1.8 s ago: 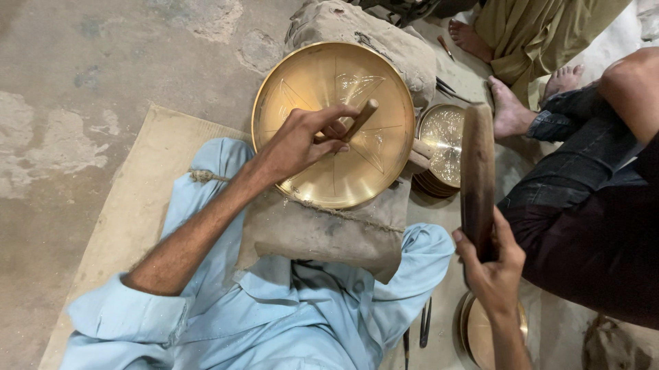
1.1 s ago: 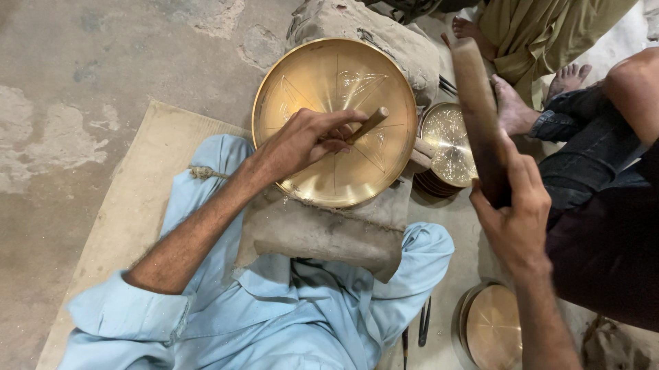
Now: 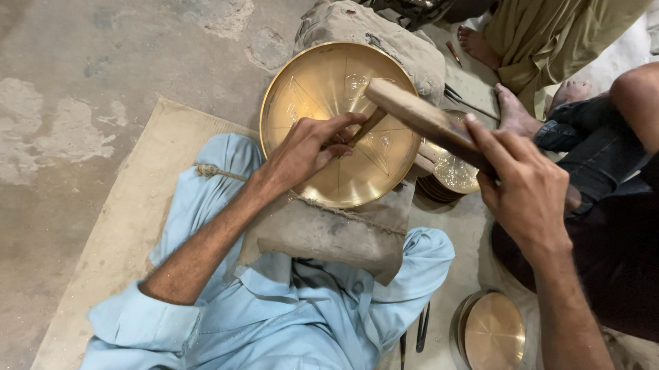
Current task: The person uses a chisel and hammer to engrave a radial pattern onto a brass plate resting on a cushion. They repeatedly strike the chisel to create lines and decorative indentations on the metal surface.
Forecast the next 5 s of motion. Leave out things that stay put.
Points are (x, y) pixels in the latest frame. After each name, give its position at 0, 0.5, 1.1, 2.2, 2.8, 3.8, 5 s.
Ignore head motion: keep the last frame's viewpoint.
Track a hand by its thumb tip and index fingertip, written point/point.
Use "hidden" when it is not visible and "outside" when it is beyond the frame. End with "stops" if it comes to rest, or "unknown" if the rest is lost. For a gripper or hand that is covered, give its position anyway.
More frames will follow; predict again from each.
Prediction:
small metal chisel: (367, 125) (362, 123) (354, 120) (340, 125) (334, 128) (327, 132) (316, 134)
flat wooden mallet stick: (445, 132) (442, 126) (453, 96) (444, 79) (445, 71) (448, 103) (429, 106)
left hand: (352, 151)/(365, 118) (350, 149)/(362, 115) (346, 147)/(352, 109) (341, 153)/(338, 121) (339, 154)/(332, 120) (337, 154)/(323, 125) (334, 154)/(315, 133)
right hand: (477, 165)/(474, 113) (474, 163)/(472, 110) (476, 144)/(477, 90) (465, 136)/(467, 73) (482, 120)/(478, 53) (465, 111)/(439, 75) (460, 126)/(425, 84)

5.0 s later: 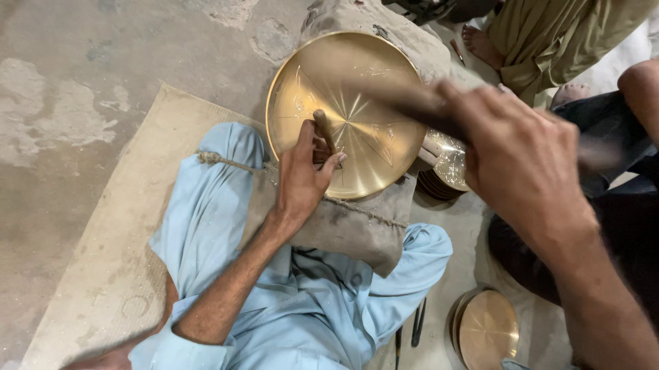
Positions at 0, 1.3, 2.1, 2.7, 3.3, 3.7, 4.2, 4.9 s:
large engraved brass plate: (346, 116) (370, 126) stops
small metal chisel: (326, 133) (389, 140) (395, 149) (397, 149) (398, 157) (401, 161) (400, 168) (398, 178)
flat wooden mallet stick: (443, 111) (512, 177) (476, 161) (519, 147) (500, 190) (499, 192) (481, 201) (447, 208)
left hand: (343, 154)/(325, 132) (383, 169)/(389, 125) (381, 172)/(398, 136) (380, 171)/(399, 135) (378, 175)/(400, 142) (377, 177)/(407, 149) (374, 181)/(407, 156) (371, 181)/(406, 165)
right hand: (472, 132)/(441, 89) (425, 205)/(445, 197) (483, 205)/(508, 162) (496, 201)/(525, 155) (486, 219)/(502, 174) (486, 218)/(515, 183) (477, 224)/(503, 192) (458, 239)/(482, 209)

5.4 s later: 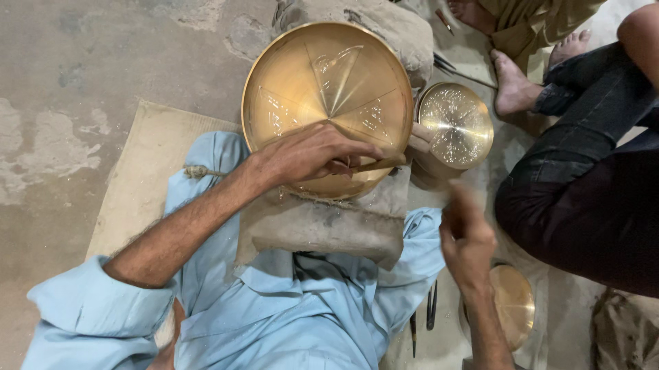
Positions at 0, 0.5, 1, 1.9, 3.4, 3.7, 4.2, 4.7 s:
small metal chisel: (377, 164) (375, 172) (371, 177) (360, 181) (355, 157) (353, 160) (351, 162) (350, 164)
flat wooden mallet stick: (449, 200) (454, 211) (452, 220) (444, 231) (435, 229) (452, 227) (431, 242) (420, 245)
left hand: (347, 170)/(379, 152) (348, 176)/(379, 159) (347, 177)/(376, 167) (337, 183)/(368, 170) (326, 165)/(356, 141) (323, 165)/(355, 147) (324, 169)/(355, 151) (321, 166)/(353, 152)
right hand: (448, 219)/(465, 189) (433, 226)/(449, 202) (425, 232)/(443, 209) (422, 230)/(444, 218) (408, 250)/(438, 223) (402, 252)/(438, 220) (394, 256)/(427, 229) (389, 258)/(416, 238)

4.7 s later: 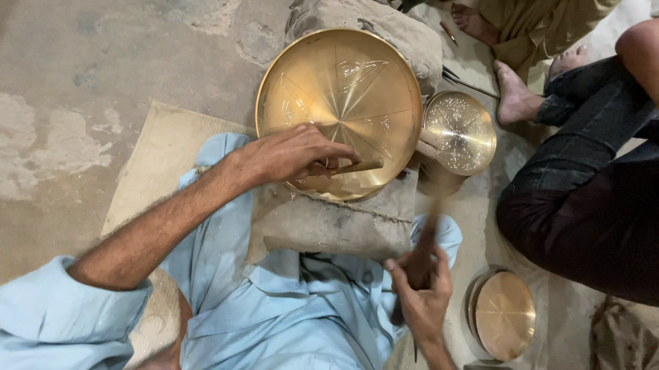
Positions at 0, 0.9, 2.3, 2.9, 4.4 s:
small metal chisel: (355, 168) (351, 171) (352, 132) (303, 95) (376, 134)
flat wooden mallet stick: (423, 249) (403, 262) (405, 260) (436, 128) (468, 159)
left hand: (327, 169)/(359, 156) (322, 172)/(354, 158) (326, 151)/(353, 133) (304, 131)/(298, 79) (354, 154)/(381, 122)
right hand: (393, 262)/(419, 242) (374, 272)/(396, 249) (379, 279)/(394, 267) (411, 158)/(430, 136) (472, 194)/(489, 149)

